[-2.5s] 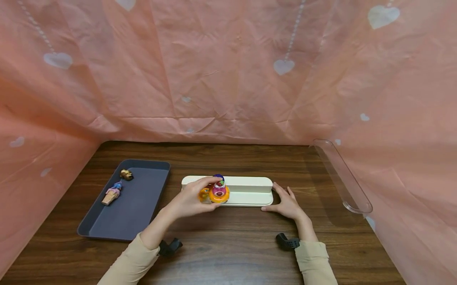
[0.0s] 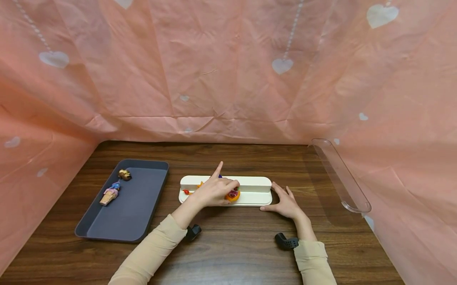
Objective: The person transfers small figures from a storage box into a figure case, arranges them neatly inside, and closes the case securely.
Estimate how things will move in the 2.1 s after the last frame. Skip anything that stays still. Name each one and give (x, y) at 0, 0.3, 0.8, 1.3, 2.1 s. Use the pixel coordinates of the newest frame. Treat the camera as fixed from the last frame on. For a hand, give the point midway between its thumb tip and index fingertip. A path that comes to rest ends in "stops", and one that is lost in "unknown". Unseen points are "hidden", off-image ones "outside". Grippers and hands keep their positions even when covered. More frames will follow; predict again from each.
left hand: (237, 194) (236, 194) (236, 194) (235, 195) (230, 177)

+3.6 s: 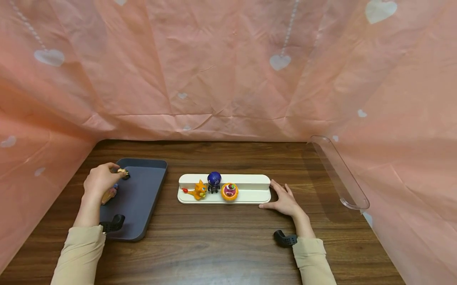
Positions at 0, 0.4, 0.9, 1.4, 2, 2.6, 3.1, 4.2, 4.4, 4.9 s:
blue and pink ice cream cone figure: (111, 193) (111, 193) (114, 187) (115, 186) (115, 189) (116, 188) (130, 171) (193, 165) (205, 167) (231, 179)

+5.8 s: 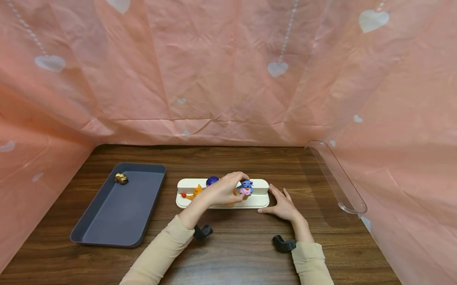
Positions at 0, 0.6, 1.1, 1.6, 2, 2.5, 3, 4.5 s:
left hand: (251, 188) (254, 191) (252, 193) (252, 192) (252, 190) (256, 189) (244, 179) (138, 162)

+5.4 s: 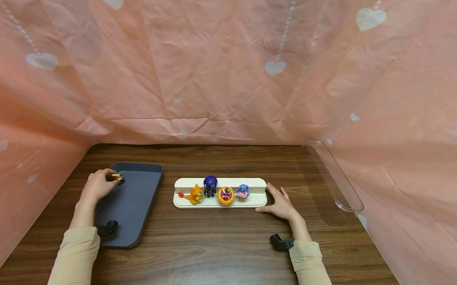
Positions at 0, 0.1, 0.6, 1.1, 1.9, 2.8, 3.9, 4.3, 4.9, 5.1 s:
small brown and yellow figure: (118, 179) (118, 179) (118, 179) (120, 181) (123, 184) (133, 160) (184, 164) (207, 169) (235, 176) (241, 180)
left hand: (122, 178) (123, 179) (125, 180) (125, 182) (128, 183) (141, 159) (193, 164) (215, 169) (244, 176) (250, 179)

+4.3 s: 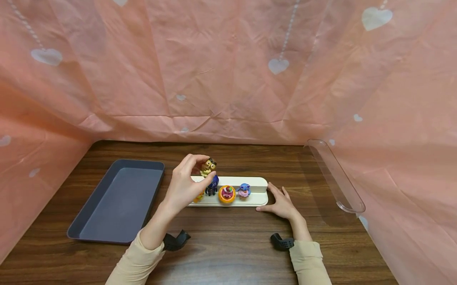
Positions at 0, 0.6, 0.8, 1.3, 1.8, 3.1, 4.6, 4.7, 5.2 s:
small brown and yellow figure: (208, 167) (236, 175) (242, 179) (258, 189) (263, 191) (261, 194) stops
left hand: (216, 167) (245, 175) (251, 178) (265, 188) (267, 190) (266, 193) (263, 192) (264, 193) (269, 193)

